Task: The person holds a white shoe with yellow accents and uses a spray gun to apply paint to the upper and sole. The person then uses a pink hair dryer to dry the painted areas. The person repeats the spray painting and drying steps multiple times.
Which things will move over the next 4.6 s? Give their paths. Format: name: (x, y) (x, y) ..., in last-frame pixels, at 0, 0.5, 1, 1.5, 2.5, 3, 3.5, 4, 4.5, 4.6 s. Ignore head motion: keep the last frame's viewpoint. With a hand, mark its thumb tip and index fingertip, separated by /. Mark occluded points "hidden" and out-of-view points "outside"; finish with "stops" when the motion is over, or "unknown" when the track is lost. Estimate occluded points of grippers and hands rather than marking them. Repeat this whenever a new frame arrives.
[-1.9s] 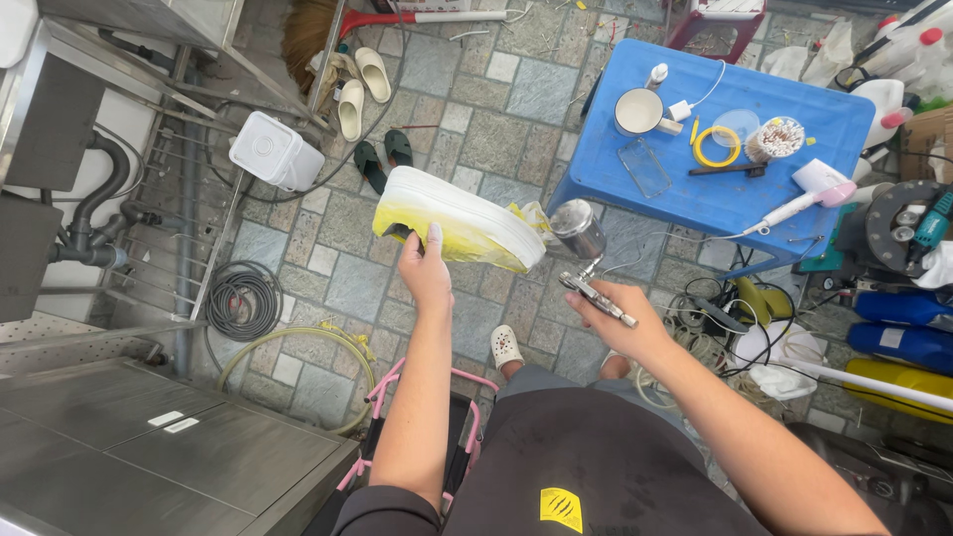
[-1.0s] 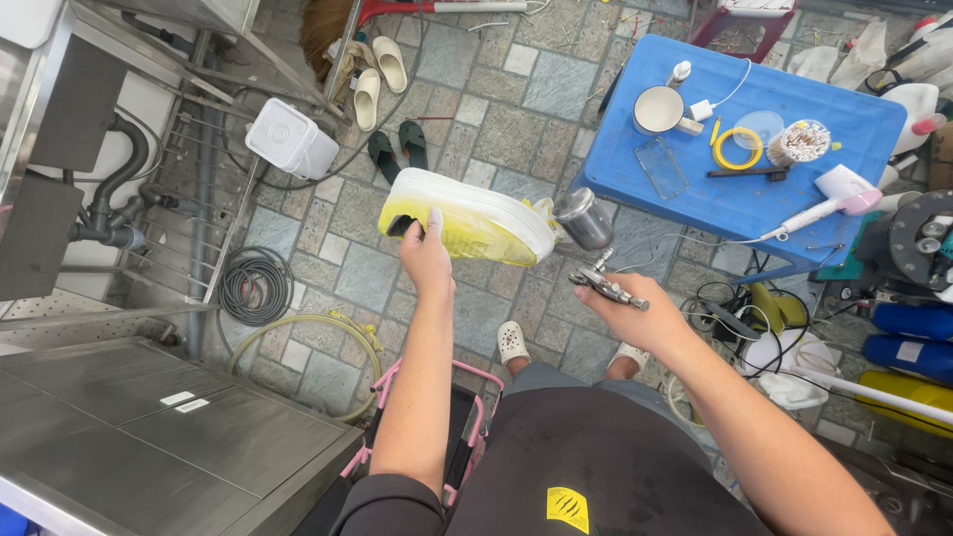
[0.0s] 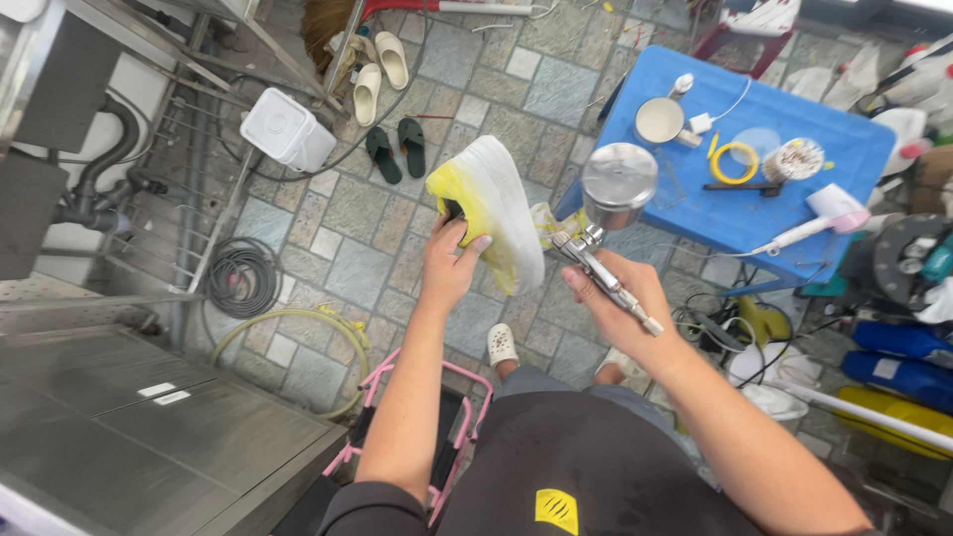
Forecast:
white sneaker with yellow masking tape: (488, 211) (481, 205) (484, 226) (466, 232) (498, 249) (500, 234) (517, 220) (592, 201) (735, 272) (750, 293)
metal spray gun with paint cup: (599, 238) (596, 289) (591, 311) (663, 217) (599, 267) (652, 273) (699, 320) (933, 441) outside outside
left hand: (486, 239)/(481, 225) (469, 222)/(464, 204) (471, 208)/(469, 202) (474, 191)/(475, 201) (510, 212)/(505, 216) (499, 197)/(483, 202) (468, 170)/(476, 187) (529, 149)/(550, 152) (694, 206)/(709, 206) (720, 227)/(732, 229)
right hand: (569, 274)/(577, 285) (586, 328)/(596, 342) (601, 347)/(618, 348) (623, 245)/(628, 249) (588, 306)/(604, 319) (632, 317)/(650, 317) (692, 358)/(697, 346) (878, 449)/(876, 417) outside outside

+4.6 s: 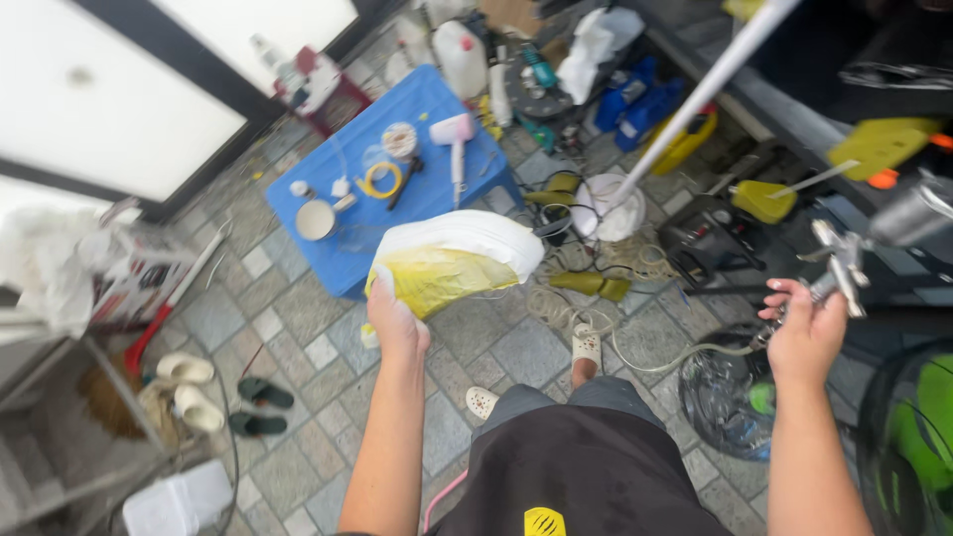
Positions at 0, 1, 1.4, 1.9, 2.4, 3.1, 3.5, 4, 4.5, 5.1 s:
white sneaker with yellow masking tape: (451, 265) (514, 250) (520, 256) (518, 263) (527, 258) (480, 267) (425, 386) (403, 493) (364, 450) (336, 420)
metal spray gun with paint cup: (856, 249) outside outside outside outside hidden hidden hidden hidden hidden
pink and white hair dryer: (453, 138) (453, 138) (453, 138) (453, 138) (453, 138) (453, 138) (453, 138) (453, 138) (497, 138) (437, 271)
left hand: (377, 268)/(393, 252) (459, 245)/(480, 243) (469, 248)/(488, 248) (466, 255)/(488, 254) (478, 247)/(495, 245) (429, 283)/(438, 270) (416, 397)/(417, 398) (404, 493)/(409, 514) (374, 475)/(368, 474) (358, 448)/(342, 439)
right hand: (799, 288)/(811, 273) outside (934, 272)/(943, 281) outside (905, 277)/(903, 290) (708, 207)/(738, 201) (503, 217)/(495, 202) (495, 190)/(496, 169) (504, 161)/(499, 142) (426, 310)/(412, 300)

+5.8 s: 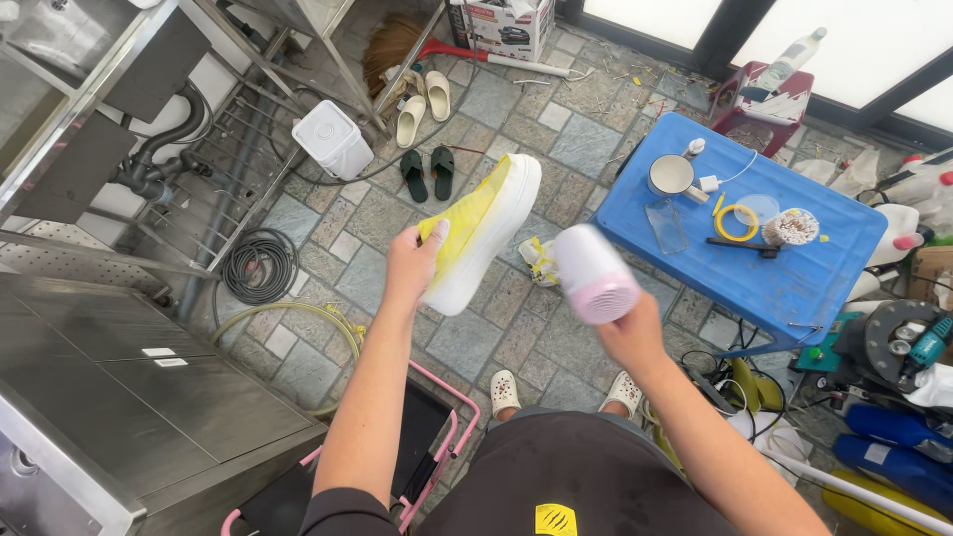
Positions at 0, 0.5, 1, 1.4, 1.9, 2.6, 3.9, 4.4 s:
white sneaker with yellow masking tape: (479, 231) (504, 245) (511, 248) (515, 245) (513, 244) (513, 243) (515, 245) (503, 246)
pink and white hair dryer: (599, 277) (612, 244) (591, 263) (550, 363) (557, 368) (601, 284) (557, 346) (650, 301)
left hand: (445, 224)/(442, 233) (469, 228)/(476, 240) (471, 233)/(481, 251) (465, 236)/(481, 243) (465, 241)/(481, 245) (473, 239)/(488, 249) (476, 232)/(485, 252) (482, 252)/(482, 249)
right hand: (586, 303)/(589, 281) (610, 278)/(619, 251) (607, 303)/(602, 272) (585, 371)/(561, 345) (587, 378)/(567, 351) (609, 327)/(602, 291) (580, 370)/(576, 337) (664, 329)/(659, 296)

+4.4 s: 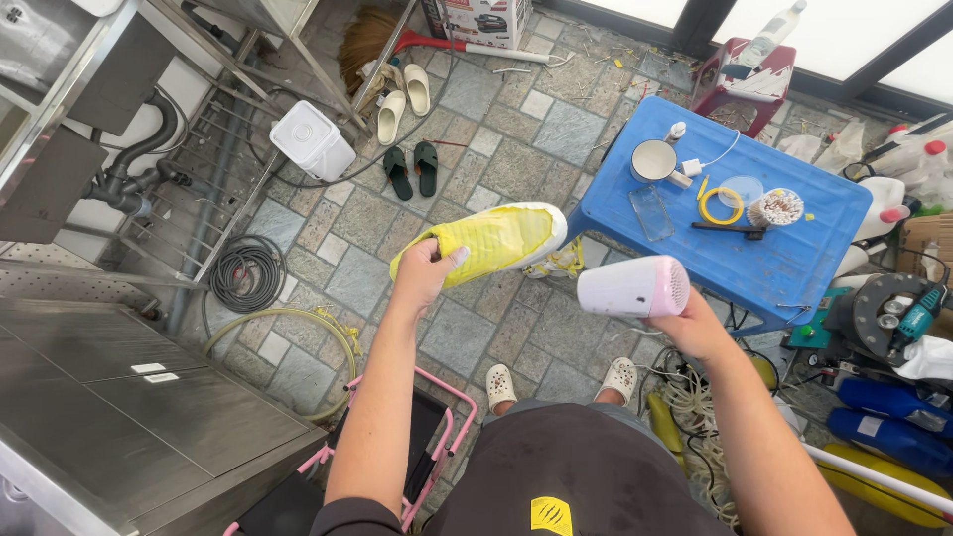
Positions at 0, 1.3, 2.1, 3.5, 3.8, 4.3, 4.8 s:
white sneaker with yellow masking tape: (484, 243) (483, 269) (492, 251) (484, 266) (480, 266) (470, 253) (463, 246)
pink and white hair dryer: (636, 289) (615, 337) (562, 337) (587, 251) (569, 295) (579, 279) (583, 327)
left hand: (463, 250)/(463, 246) (461, 260)/(464, 248) (476, 240)/(469, 235) (469, 248)/(462, 247) (465, 236)/(462, 240) (452, 215)/(447, 226) (435, 211)/(437, 216)
right hand: (648, 318)/(642, 285) (625, 358)/(613, 323) (584, 368)/(574, 351) (604, 281)/(598, 261) (591, 310)/(576, 282) (592, 316)/(585, 294) (600, 339)/(585, 315)

